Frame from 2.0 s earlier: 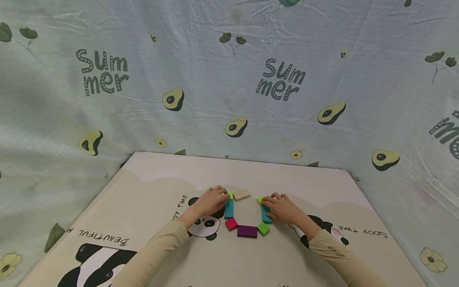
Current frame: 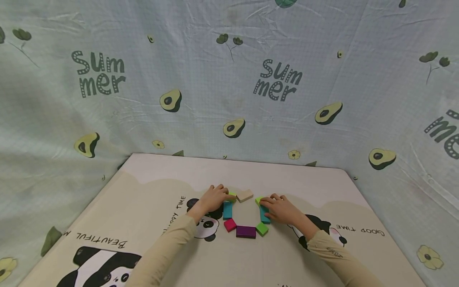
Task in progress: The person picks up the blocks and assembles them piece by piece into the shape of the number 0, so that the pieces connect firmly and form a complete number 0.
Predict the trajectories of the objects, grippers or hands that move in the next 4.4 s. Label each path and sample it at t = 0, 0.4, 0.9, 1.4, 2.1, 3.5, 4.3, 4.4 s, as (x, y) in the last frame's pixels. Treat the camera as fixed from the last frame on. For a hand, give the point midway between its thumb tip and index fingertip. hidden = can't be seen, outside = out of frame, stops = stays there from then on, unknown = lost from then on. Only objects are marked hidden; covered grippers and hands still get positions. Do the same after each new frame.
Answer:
right hand: (259, 209) (259, 209) (259, 209) (259, 209) (259, 209) (247, 197) (243, 197) (243, 197)

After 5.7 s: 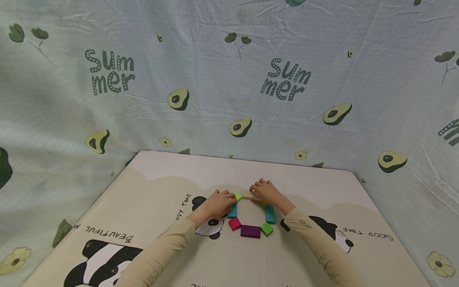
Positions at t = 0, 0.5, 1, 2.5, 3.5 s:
right hand: (247, 195) (258, 196) (261, 205) (255, 196) (249, 195)

